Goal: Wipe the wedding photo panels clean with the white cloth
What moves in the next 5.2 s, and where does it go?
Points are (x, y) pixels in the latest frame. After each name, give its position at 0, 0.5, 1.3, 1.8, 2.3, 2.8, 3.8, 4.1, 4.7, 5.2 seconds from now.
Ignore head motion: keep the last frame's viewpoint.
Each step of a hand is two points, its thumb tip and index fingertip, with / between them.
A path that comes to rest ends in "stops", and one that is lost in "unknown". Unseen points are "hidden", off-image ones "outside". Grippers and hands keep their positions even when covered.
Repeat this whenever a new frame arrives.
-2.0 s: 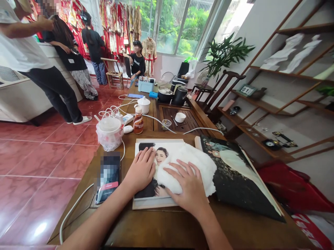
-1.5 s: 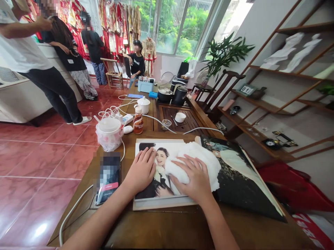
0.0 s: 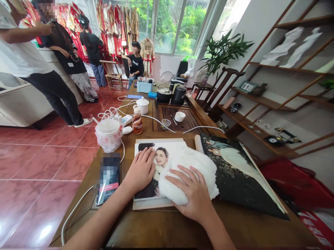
white cloth: (189, 174) (185, 175) (196, 172) (190, 174) (197, 174) (194, 168) (200, 169) (185, 173) (193, 167) (197, 168)
right hand: (175, 196)/(167, 178) (168, 197)/(161, 179) (177, 191)/(172, 176) (174, 195)/(168, 179) (174, 193)/(172, 176) (174, 183)/(172, 170) (176, 178)/(176, 166) (164, 190)/(161, 174) (172, 179)/(171, 166) (175, 180)/(174, 168)

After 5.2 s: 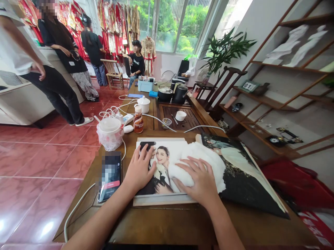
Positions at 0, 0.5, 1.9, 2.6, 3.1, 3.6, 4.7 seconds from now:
white cloth: (198, 167) (184, 171) (188, 169) (189, 169) (199, 165) (192, 168) (202, 172)
right hand: (177, 179)/(175, 166) (164, 190)/(162, 173) (168, 189)/(166, 172) (169, 189)/(166, 171) (177, 175)/(177, 163) (172, 184)/(170, 169) (177, 183)/(177, 170)

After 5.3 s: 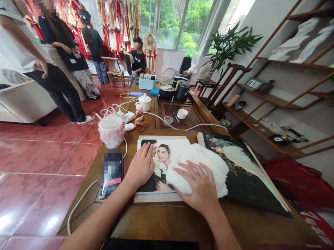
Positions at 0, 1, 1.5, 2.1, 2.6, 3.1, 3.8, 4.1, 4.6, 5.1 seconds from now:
white cloth: (198, 170) (202, 161) (184, 166) (189, 162) (185, 160) (190, 170) (189, 163) (191, 167) (196, 169) (195, 161)
right hand: (175, 186)/(174, 170) (178, 167)/(178, 155) (165, 186)/(160, 167) (168, 178)/(165, 161) (164, 172)/(162, 156) (166, 188)/(164, 169) (164, 176)/(163, 160) (167, 181)/(165, 165) (170, 179)/(169, 164) (170, 166)/(171, 155)

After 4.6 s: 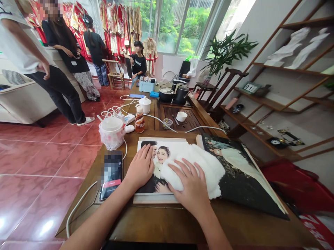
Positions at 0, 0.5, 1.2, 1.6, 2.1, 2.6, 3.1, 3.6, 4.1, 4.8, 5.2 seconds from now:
white cloth: (194, 171) (193, 163) (196, 165) (197, 165) (200, 171) (201, 172) (196, 163) (196, 175) (191, 164) (186, 162) (191, 173)
right hand: (169, 180)/(169, 165) (169, 168)/(170, 156) (174, 169)/(174, 158) (175, 167)/(175, 156) (176, 174)/(177, 162) (176, 177)/(176, 165) (172, 166)/(173, 155) (171, 184)/(171, 169) (168, 173)/(166, 160) (165, 167)/(164, 155) (166, 187)/(165, 171)

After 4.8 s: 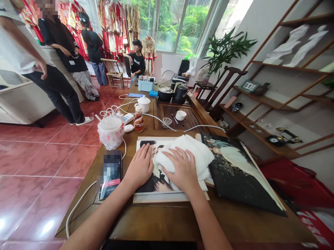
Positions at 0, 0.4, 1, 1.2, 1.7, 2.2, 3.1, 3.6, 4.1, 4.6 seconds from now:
white cloth: (185, 160) (190, 172) (187, 166) (189, 172) (186, 163) (183, 158) (188, 160) (194, 174) (193, 163) (189, 162)
right hand: (164, 166)/(163, 154) (166, 185)/(165, 170) (165, 177)/(163, 162) (165, 184)/(163, 169) (163, 172)/(163, 160) (161, 163)/(162, 153) (165, 165)/(165, 154) (169, 184)/(169, 170) (169, 169)/(169, 157) (167, 167)/(166, 155)

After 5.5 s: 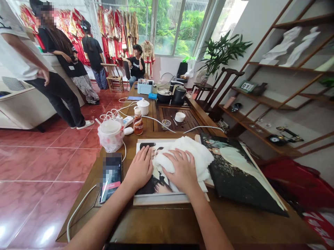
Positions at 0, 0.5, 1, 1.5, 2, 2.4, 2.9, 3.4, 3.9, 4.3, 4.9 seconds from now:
white cloth: (185, 162) (189, 168) (189, 163) (187, 162) (189, 168) (188, 162) (186, 163) (191, 173) (186, 161) (187, 167) (188, 171)
right hand: (164, 167)/(163, 155) (168, 179)/(165, 165) (166, 173)/(165, 160) (166, 167)/(165, 156) (167, 180)/(165, 167) (165, 170)/(164, 158) (165, 173)/(163, 160) (166, 185)/(165, 170) (165, 170)/(163, 157) (166, 180)/(163, 164) (166, 186)/(163, 169)

